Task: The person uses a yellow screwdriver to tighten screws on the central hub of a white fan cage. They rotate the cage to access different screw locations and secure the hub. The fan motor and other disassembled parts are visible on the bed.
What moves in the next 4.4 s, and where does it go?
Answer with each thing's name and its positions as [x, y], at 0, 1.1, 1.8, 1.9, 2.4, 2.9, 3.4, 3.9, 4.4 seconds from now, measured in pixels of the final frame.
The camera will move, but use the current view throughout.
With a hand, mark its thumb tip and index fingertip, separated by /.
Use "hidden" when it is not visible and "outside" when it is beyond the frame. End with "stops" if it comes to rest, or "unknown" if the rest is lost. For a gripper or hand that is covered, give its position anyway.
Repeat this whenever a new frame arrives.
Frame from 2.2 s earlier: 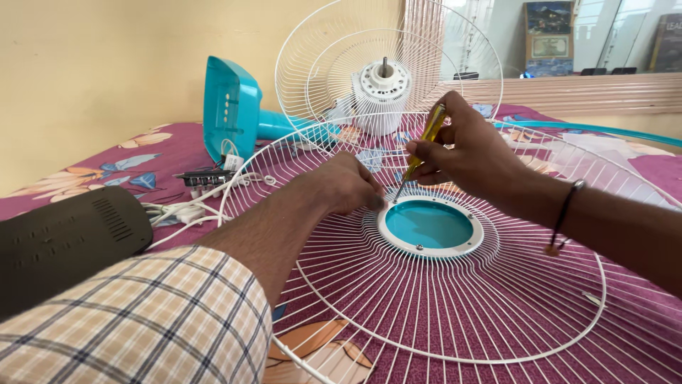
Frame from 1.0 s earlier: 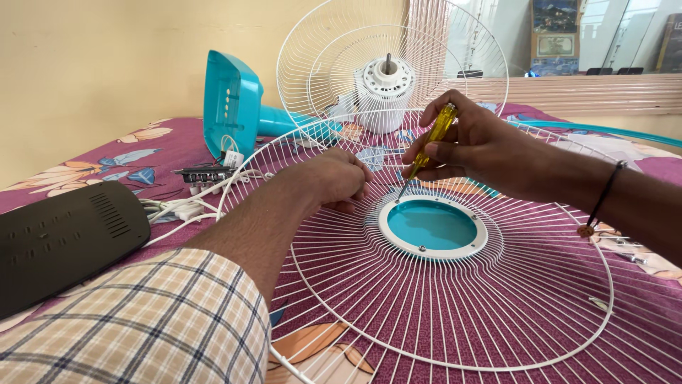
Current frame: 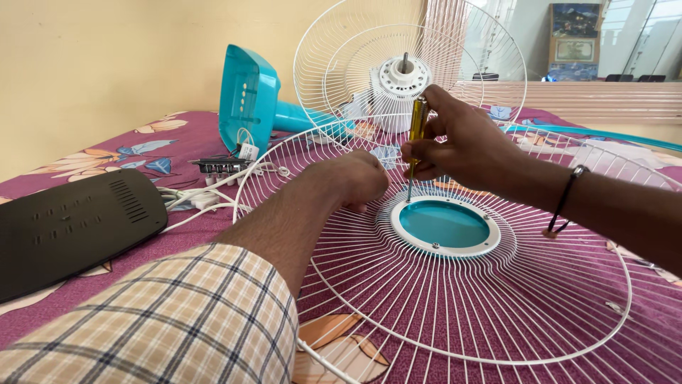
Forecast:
yellow screwdriver: [415, 147] [439, 144] [433, 146] [427, 147] [433, 147] [421, 148] [420, 148] [467, 127] [554, 173]
left hand: [381, 183]/[377, 177] [382, 177]/[382, 179] [385, 180]/[380, 183] [386, 178]/[380, 181] [384, 184]/[379, 184] [383, 192]/[379, 185] [382, 193]/[381, 186] [383, 196]/[383, 192] [404, 195]/[401, 193]
right hand: [405, 143]/[420, 123] [438, 142]/[437, 131] [426, 144]/[427, 135] [421, 148]/[427, 138] [432, 148]/[427, 133] [413, 149]/[418, 138] [406, 150]/[421, 133] [462, 114]/[465, 113] [555, 163]/[545, 168]

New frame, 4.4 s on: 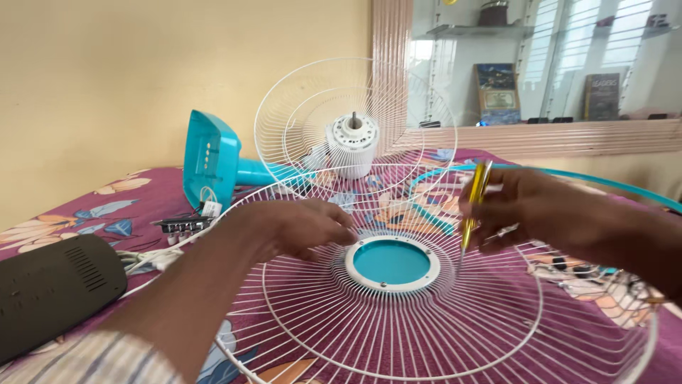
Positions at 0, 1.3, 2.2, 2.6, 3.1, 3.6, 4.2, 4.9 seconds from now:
yellow screwdriver: [472, 211] [477, 218] [490, 256] [408, 268] [389, 279] stops
white fan cage with teal hub: [391, 263] [366, 243] [301, 189] [308, 180] [321, 193] [346, 197] [362, 171] [314, 210]
black plastic base plate: [43, 293] [43, 293] [43, 293] [43, 293] [43, 293] [43, 293] [43, 293] outside
left hand: [355, 239]/[355, 236] [210, 226]/[233, 229] [129, 213]/[152, 211] [132, 215]/[163, 211] [156, 220]/[180, 215] [181, 216]/[209, 213] [245, 240]/[262, 239] [133, 281]/[92, 290]
right hand: [473, 203]/[469, 207] [476, 200]/[476, 212] [483, 236]/[488, 257] [407, 259]/[423, 263] [513, 191]/[480, 216] [488, 216]/[461, 221] [525, 202]/[501, 207] [494, 210]/[466, 217]

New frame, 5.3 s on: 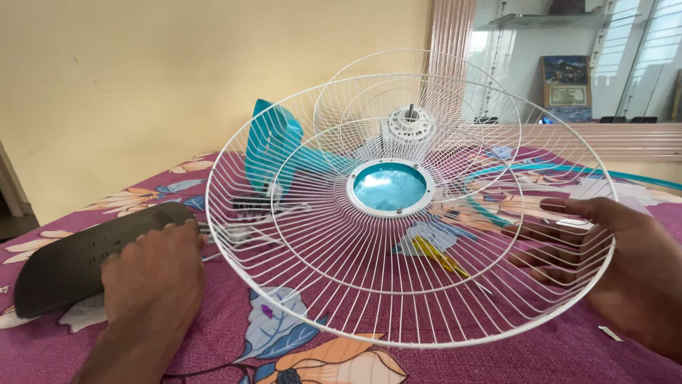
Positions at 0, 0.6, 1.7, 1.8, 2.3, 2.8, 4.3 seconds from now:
white fan cage with teal hub: [390, 188] [387, 196] [238, 219] [203, 231] [129, 257] [110, 259] [110, 259]
black plastic base plate: [104, 256] [98, 251] outside outside [100, 138] [263, 137] [522, 211]
left hand: [198, 244]/[187, 250] [187, 244]/[192, 234] outside outside [116, 148]/[126, 123] [268, 143]/[281, 120] [452, 181]/[459, 198]
right hand: [572, 205]/[535, 214] [558, 208]/[531, 220] [414, 200]/[398, 212] [378, 205]/[359, 221] [271, 216]/[258, 242] [385, 205]/[365, 221] [595, 198]/[559, 223]

